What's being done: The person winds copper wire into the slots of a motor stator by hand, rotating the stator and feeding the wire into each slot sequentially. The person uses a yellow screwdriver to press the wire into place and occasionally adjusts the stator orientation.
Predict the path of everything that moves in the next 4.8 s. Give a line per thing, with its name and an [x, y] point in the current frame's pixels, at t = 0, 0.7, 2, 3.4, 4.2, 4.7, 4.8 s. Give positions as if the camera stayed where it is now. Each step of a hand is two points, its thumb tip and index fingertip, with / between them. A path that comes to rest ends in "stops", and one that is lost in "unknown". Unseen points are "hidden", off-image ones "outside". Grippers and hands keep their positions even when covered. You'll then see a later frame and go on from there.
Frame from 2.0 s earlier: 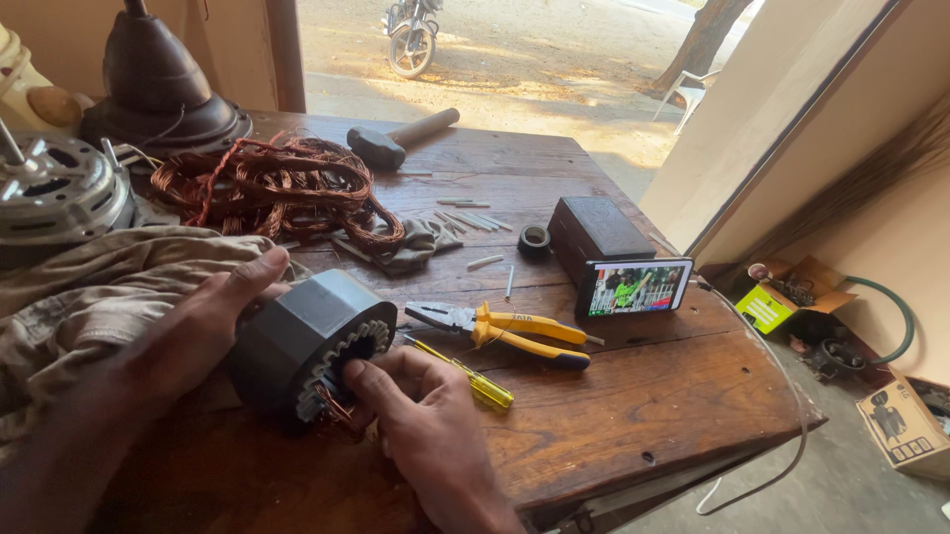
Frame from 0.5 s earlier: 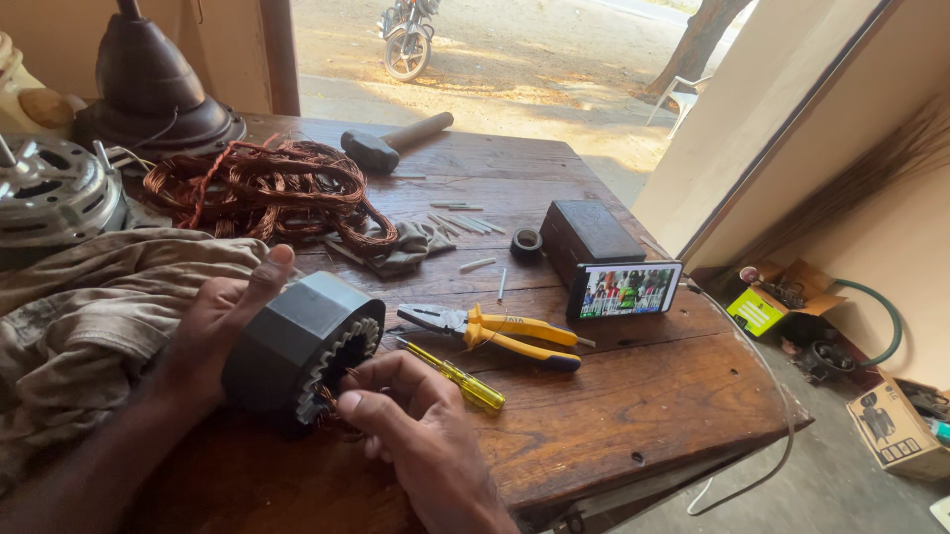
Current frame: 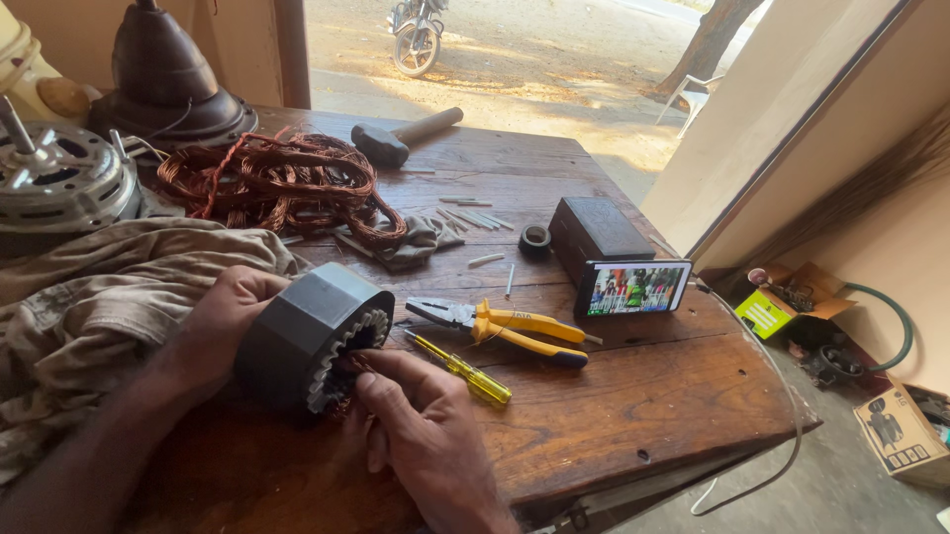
dark grey motor stator: [313, 340] [312, 342] [329, 341] [333, 346] [331, 349] stops
small copper wire coil: [344, 389] [344, 404] [370, 393] [355, 410] [337, 430] [343, 422] [344, 422]
left hand: [308, 297]/[324, 315] [293, 349]/[320, 326] [290, 346]/[312, 306] [253, 259]/[297, 289] [320, 261]/[349, 295] [302, 266]/[340, 306] [304, 267]/[337, 314]
right hand: [363, 375]/[347, 356] [348, 360]/[367, 374] [373, 366]/[372, 334] [284, 505]/[318, 409] [378, 403]/[396, 394] [381, 386]/[391, 380] [383, 388]/[389, 383]

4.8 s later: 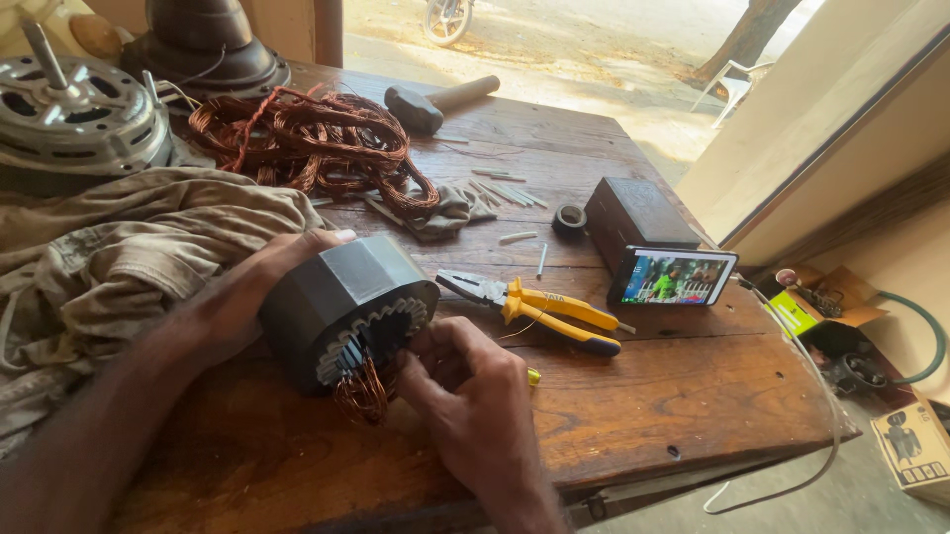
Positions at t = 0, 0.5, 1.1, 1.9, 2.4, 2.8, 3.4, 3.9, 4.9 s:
left hand: [331, 231]/[361, 282] [325, 228]/[372, 249] [333, 268]/[367, 271] [335, 261]/[367, 276] [335, 292]/[370, 280] [334, 298]/[346, 293] [312, 289]/[334, 264] [333, 304]/[358, 271] [327, 302]/[349, 273]
right hand: [404, 360]/[410, 356] [390, 351]/[401, 349] [395, 351]/[384, 342] [410, 347]/[404, 359] [382, 367]/[374, 331] [385, 358]/[388, 349] [389, 359]/[413, 386] [378, 352]/[383, 351] [383, 346]/[367, 339]

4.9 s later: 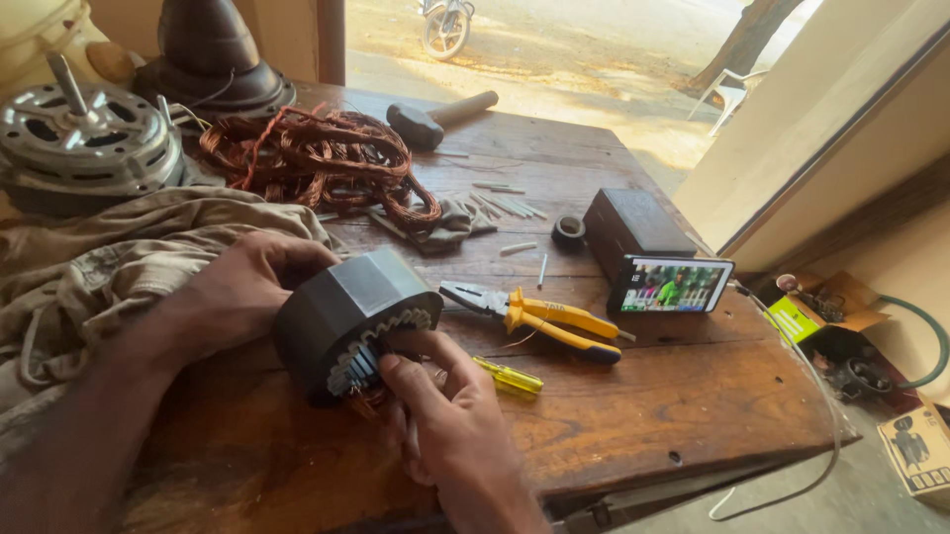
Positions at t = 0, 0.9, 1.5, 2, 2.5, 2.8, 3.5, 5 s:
small copper wire coil: [368, 402] [374, 402] [374, 394] [362, 393] [353, 387] [380, 393] [372, 395] [371, 395]
left hand: [332, 314]/[353, 285] [331, 327]/[367, 312] [335, 320]/[370, 301] [315, 242]/[349, 276] [303, 237]/[334, 285] [280, 187]/[353, 266] [313, 229]/[341, 264] [321, 230]/[362, 295]
right hand: [389, 357]/[372, 350] [400, 380]/[400, 379] [407, 354]/[374, 367] [381, 380]/[376, 345] [349, 416]/[362, 362] [462, 354]/[458, 324] [402, 365]/[420, 373] [403, 365]/[410, 354]

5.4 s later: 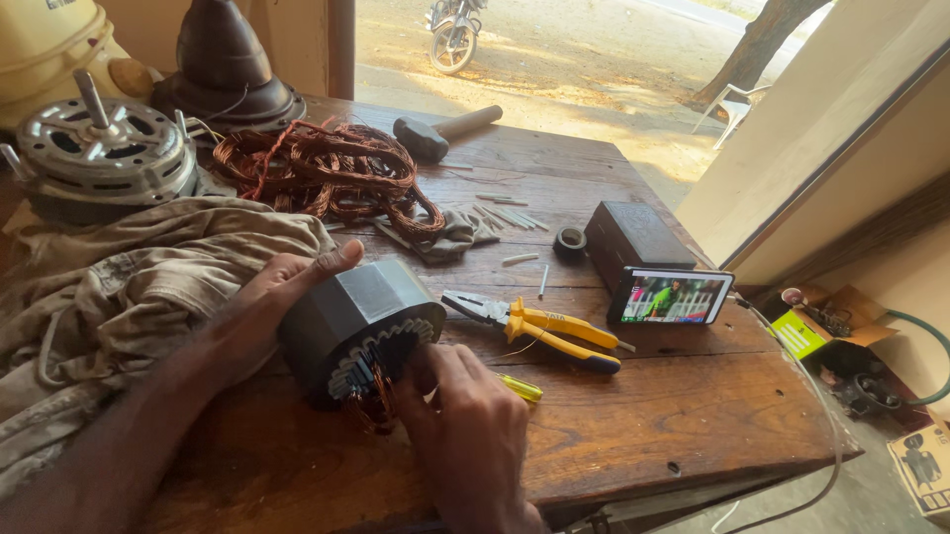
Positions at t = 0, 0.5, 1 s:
left hand: [341, 249]/[341, 323] [340, 251]/[368, 294] [344, 248]/[363, 287]
right hand: [402, 369]/[415, 362] [400, 362]/[403, 350] [388, 372]/[370, 347]

